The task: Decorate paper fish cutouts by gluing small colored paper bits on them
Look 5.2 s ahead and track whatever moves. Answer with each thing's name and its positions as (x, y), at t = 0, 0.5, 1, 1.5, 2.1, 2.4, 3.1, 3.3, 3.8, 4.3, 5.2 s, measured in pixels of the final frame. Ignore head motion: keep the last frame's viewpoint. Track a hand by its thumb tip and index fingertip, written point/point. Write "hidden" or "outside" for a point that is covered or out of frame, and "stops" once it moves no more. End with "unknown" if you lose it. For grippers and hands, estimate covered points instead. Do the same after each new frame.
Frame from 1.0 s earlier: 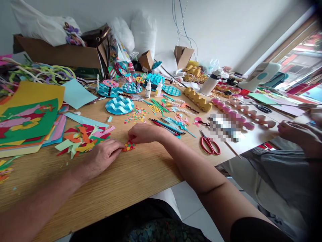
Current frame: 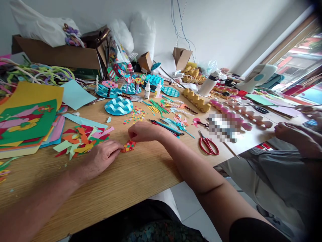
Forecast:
left hand: (120, 149)/(125, 150) (120, 148)/(125, 150) (119, 149)/(125, 149) (120, 149)/(125, 149) (116, 141)/(126, 142) (122, 139)/(133, 142) (124, 140)/(132, 143) (125, 140)/(132, 143) (124, 140)/(132, 143) (123, 139)/(132, 143) (126, 136)/(131, 141)

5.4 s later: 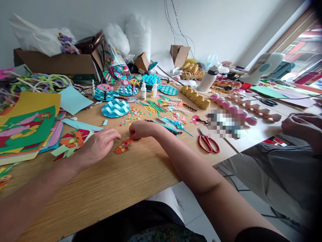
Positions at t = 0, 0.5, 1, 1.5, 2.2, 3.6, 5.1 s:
left hand: (113, 138)/(121, 140) (111, 152)/(121, 154) (109, 152)/(120, 154) (108, 150)/(119, 152) (122, 134)/(123, 133) (119, 147)/(120, 150) (118, 147)/(121, 149)
right hand: (136, 138)/(135, 140) (137, 134)/(135, 136) (131, 135)/(129, 137) (130, 137)/(128, 138) (120, 132)/(122, 133) (135, 140)/(133, 143) (134, 143)/(132, 143)

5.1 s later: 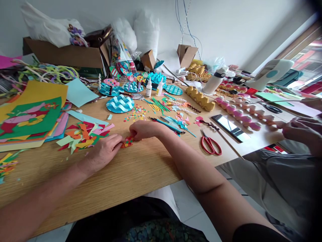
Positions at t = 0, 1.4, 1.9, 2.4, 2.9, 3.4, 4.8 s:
left hand: (122, 142)/(125, 144) (122, 142)/(126, 144) (123, 137)/(133, 140) (124, 136)/(135, 140) (123, 137)/(135, 140) (122, 137)/(135, 140) (114, 143)/(125, 146)
right hand: (138, 139)/(136, 139) (135, 138)/(133, 139) (137, 133)/(135, 136) (138, 134)/(138, 138) (139, 134)/(137, 138) (137, 136)/(136, 138) (139, 132)/(138, 135)

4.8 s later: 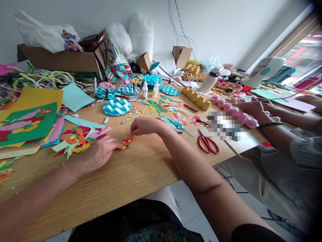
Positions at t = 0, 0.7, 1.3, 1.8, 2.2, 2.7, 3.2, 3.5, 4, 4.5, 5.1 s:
left hand: (111, 146)/(122, 149) (105, 150)/(121, 150) (107, 150)/(121, 150) (106, 150)/(119, 150) (108, 148)/(120, 150) (106, 147)/(118, 149) (106, 147)/(117, 149) (106, 147)/(117, 150) (107, 146)/(117, 149) (122, 122)/(124, 121) (130, 123)/(129, 125)
right hand: (135, 134)/(134, 137) (141, 119)/(138, 120) (143, 120)/(141, 121) (149, 119)/(147, 120) (142, 120)/(139, 121) (143, 118)/(142, 117) (143, 118)/(143, 116) (143, 119)/(143, 117) (143, 114)/(144, 115) (128, 116)/(131, 118) (129, 120)/(130, 123)

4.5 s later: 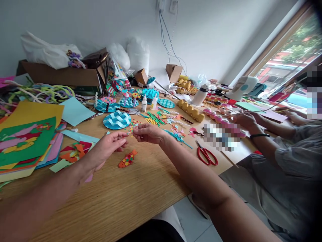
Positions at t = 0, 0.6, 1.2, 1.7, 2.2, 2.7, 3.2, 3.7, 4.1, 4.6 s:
tiny yellow paper dot: (132, 133) (133, 137) hidden hidden hidden (135, 141) (135, 139) (133, 140) stops
left hand: (128, 138)/(128, 136) (135, 138)/(133, 140) (132, 145)/(132, 146) (132, 146)/(133, 146) (132, 146)/(133, 147) (138, 145)/(136, 144) (138, 140)/(136, 141) (135, 141)/(133, 146) (134, 143)/(133, 147) (135, 144)/(133, 146)
right hand: (133, 132)/(135, 133) (133, 136)/(134, 138) (140, 149)/(137, 151) (141, 149)/(138, 151) (140, 149)/(137, 151) (138, 142)/(137, 144) (135, 139)/(136, 140) (135, 140)/(135, 141) stops

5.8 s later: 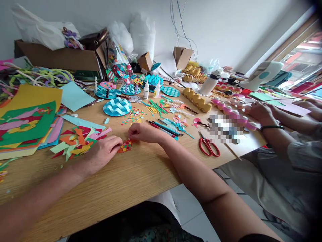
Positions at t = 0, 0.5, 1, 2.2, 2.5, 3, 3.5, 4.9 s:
left hand: (121, 145)/(123, 148) (120, 145)/(125, 146) (121, 144)/(125, 145) (120, 150)/(124, 148) (120, 149)/(124, 147) (119, 150)/(124, 148) (118, 140)/(131, 143) (120, 140)/(131, 144)

